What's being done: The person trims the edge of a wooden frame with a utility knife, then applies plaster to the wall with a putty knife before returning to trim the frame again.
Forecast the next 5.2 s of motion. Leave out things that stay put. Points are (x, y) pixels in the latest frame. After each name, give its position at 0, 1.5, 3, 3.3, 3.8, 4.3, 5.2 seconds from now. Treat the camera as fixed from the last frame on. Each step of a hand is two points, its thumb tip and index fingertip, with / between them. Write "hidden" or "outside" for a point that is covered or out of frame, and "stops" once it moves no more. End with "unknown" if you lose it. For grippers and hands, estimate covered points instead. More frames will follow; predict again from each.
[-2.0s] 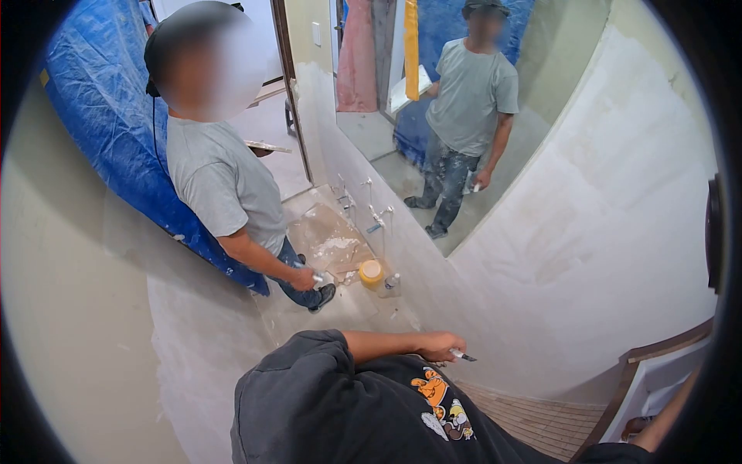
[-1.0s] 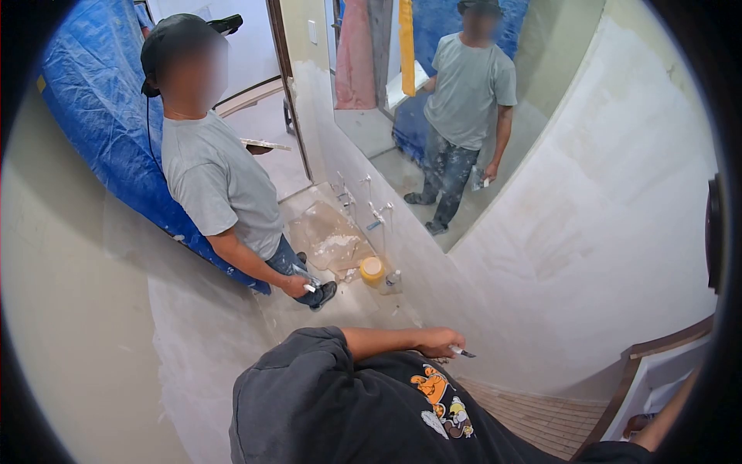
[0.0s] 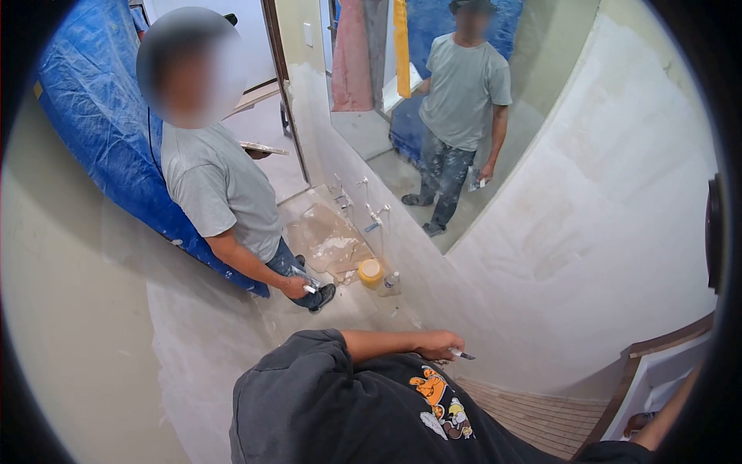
utility knife: (458, 353) (682, 247) hidden hidden hidden hidden hidden
left hand: (454, 362)/(458, 353) (670, 247)/(687, 236) unknown

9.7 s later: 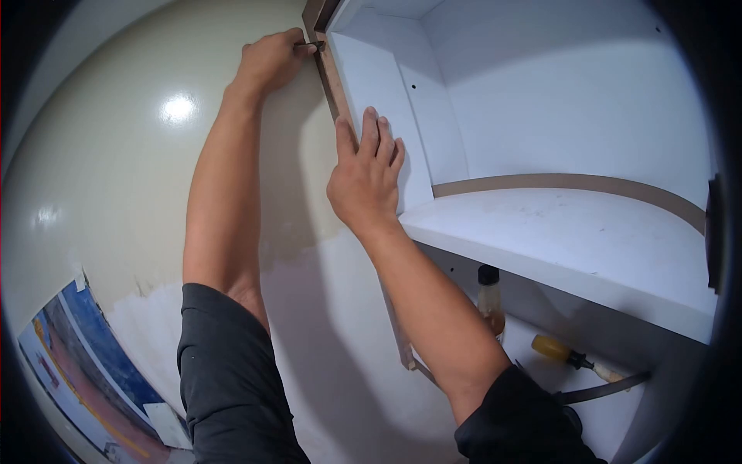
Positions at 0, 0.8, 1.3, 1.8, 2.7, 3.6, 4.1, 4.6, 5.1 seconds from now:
utility knife: (305, 44) (307, 46) (307, 42) (307, 41) (304, 37) (284, 54) (251, 147) (240, 152) (266, 177)
left hand: (310, 46)/(299, 46) (309, 47)/(300, 48) (309, 44)/(297, 46) (308, 43)/(298, 44) (307, 37)/(297, 39) (277, 69)/(270, 66) (254, 152)/(254, 156) (241, 159)/(244, 165) (265, 191)/(273, 182)
right hand: (348, 162)/(348, 122) (349, 161)/(349, 121) (348, 163)/(348, 121) (349, 163)/(348, 121) (349, 163)/(347, 121) (350, 162)/(347, 123) (316, 88)/(328, 62) (319, 59)/(318, 40) (310, 130)/(316, 127)

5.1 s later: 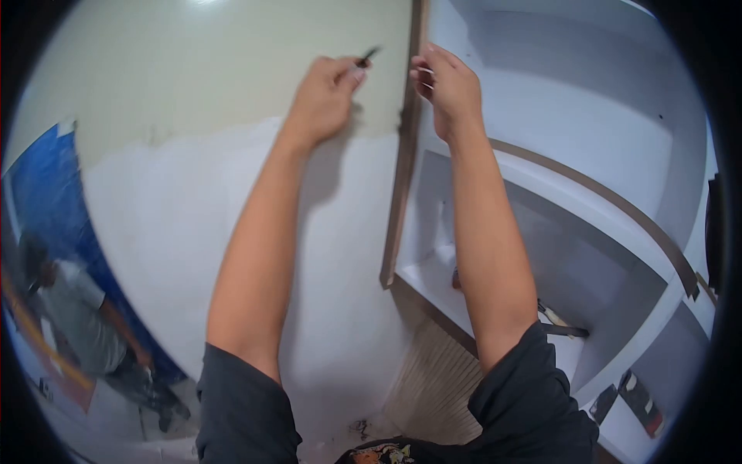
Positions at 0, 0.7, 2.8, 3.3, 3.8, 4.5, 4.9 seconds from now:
utility knife: (363, 61) (313, 453) (319, 443) (293, 434) (256, 416) outside outside
left hand: (361, 72)/(362, 69) (315, 453)/(322, 459) (319, 448)/(325, 448) unknown
right hand: (429, 47)/(421, 46) (427, 51)/(445, 36) (424, 21)/(432, 11) unknown

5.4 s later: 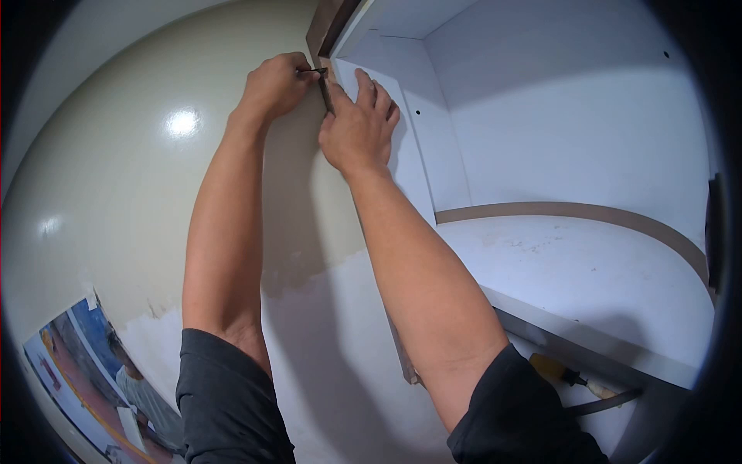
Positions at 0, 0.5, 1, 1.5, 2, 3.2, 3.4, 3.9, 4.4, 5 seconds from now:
utility knife: (308, 71) (309, 69) (310, 66) (311, 64) (310, 59) (325, 58) stops
left hand: (313, 73)/(305, 73) (311, 73)/(304, 71) (311, 69)/(306, 67) (311, 67)/(307, 64) (311, 63)/(306, 60) (313, 66)/(312, 71) (312, 67)/(313, 68) (316, 63)/(318, 72) (322, 58)/(317, 69) (322, 58)/(317, 71)
right hand: (334, 117)/(336, 86) (335, 117)/(336, 87) (336, 116)/(339, 82) (336, 115)/(339, 85) (338, 116)/(339, 79) (359, 94)/(363, 81) (361, 93)/(366, 81) (356, 93)/(369, 83) stops

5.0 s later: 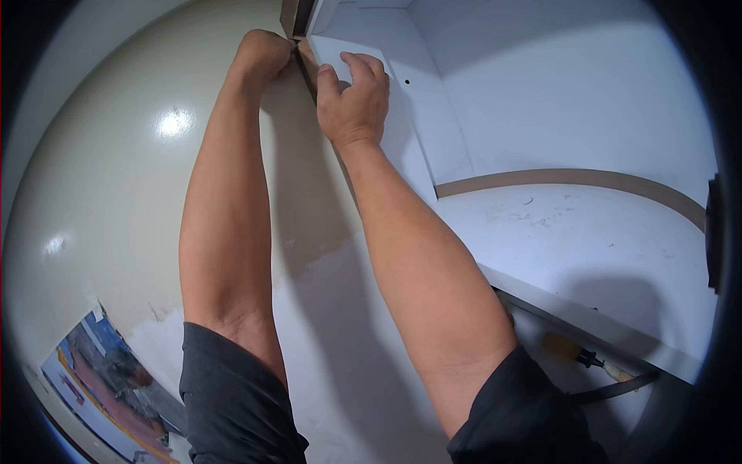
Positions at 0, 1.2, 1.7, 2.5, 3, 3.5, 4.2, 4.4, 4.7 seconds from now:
utility knife: (293, 43) (299, 53) (299, 53) (298, 56) (301, 61) (302, 67) (300, 65) (302, 65) (304, 70)
left hand: (293, 43)/(290, 57) (293, 53)/(297, 61) (294, 56)/(300, 63) (298, 55)/(301, 65) (298, 63)/(302, 73) (304, 66)/(307, 76) (301, 66)/(300, 75) (304, 64)/(304, 74) (306, 71)/(306, 81)

